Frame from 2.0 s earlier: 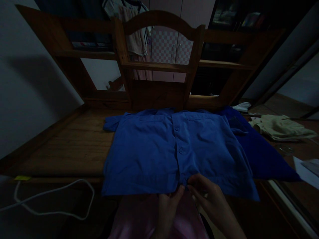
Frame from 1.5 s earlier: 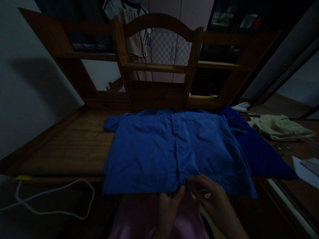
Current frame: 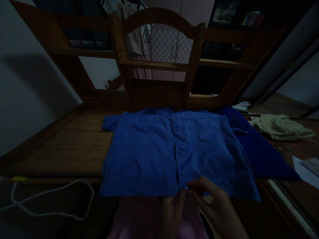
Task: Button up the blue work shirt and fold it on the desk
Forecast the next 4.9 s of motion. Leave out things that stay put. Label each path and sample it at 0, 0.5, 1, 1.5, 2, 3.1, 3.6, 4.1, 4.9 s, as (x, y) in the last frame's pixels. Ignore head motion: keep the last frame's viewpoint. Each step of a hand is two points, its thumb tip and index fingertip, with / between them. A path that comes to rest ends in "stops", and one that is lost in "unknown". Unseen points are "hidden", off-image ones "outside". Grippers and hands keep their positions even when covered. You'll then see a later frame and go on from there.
left hand: (187, 191)/(184, 186) (187, 190)/(183, 183) (187, 191)/(186, 187) (185, 190)/(186, 183) (181, 186)/(179, 183) (179, 188)/(177, 184) (181, 183)/(178, 177) (179, 187)/(176, 182) unknown
right hand: (193, 192)/(189, 188) (192, 191)/(187, 188) (190, 191)/(185, 187) (191, 190)/(186, 184) (192, 190)/(187, 186) (189, 190)/(187, 193) (190, 187)/(183, 178) (185, 187)/(179, 177) (183, 183)/(177, 177)

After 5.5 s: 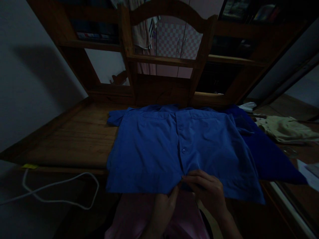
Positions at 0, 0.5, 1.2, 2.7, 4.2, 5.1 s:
left hand: (179, 185)/(178, 179) (180, 184)/(179, 178) (176, 189)/(181, 183) stops
right hand: (188, 181)/(184, 180) (187, 179)/(185, 179) (187, 177)/(185, 176) (191, 182)/(184, 171) (191, 180)/(187, 176) (192, 181)/(188, 170)

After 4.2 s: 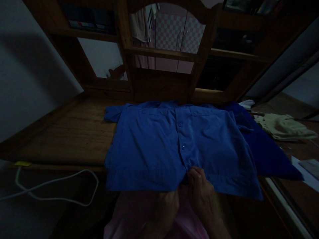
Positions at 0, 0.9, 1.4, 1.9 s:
right hand: (191, 178)/(187, 174) (192, 179)/(188, 167) (192, 178)/(184, 172) (191, 181)/(184, 175)

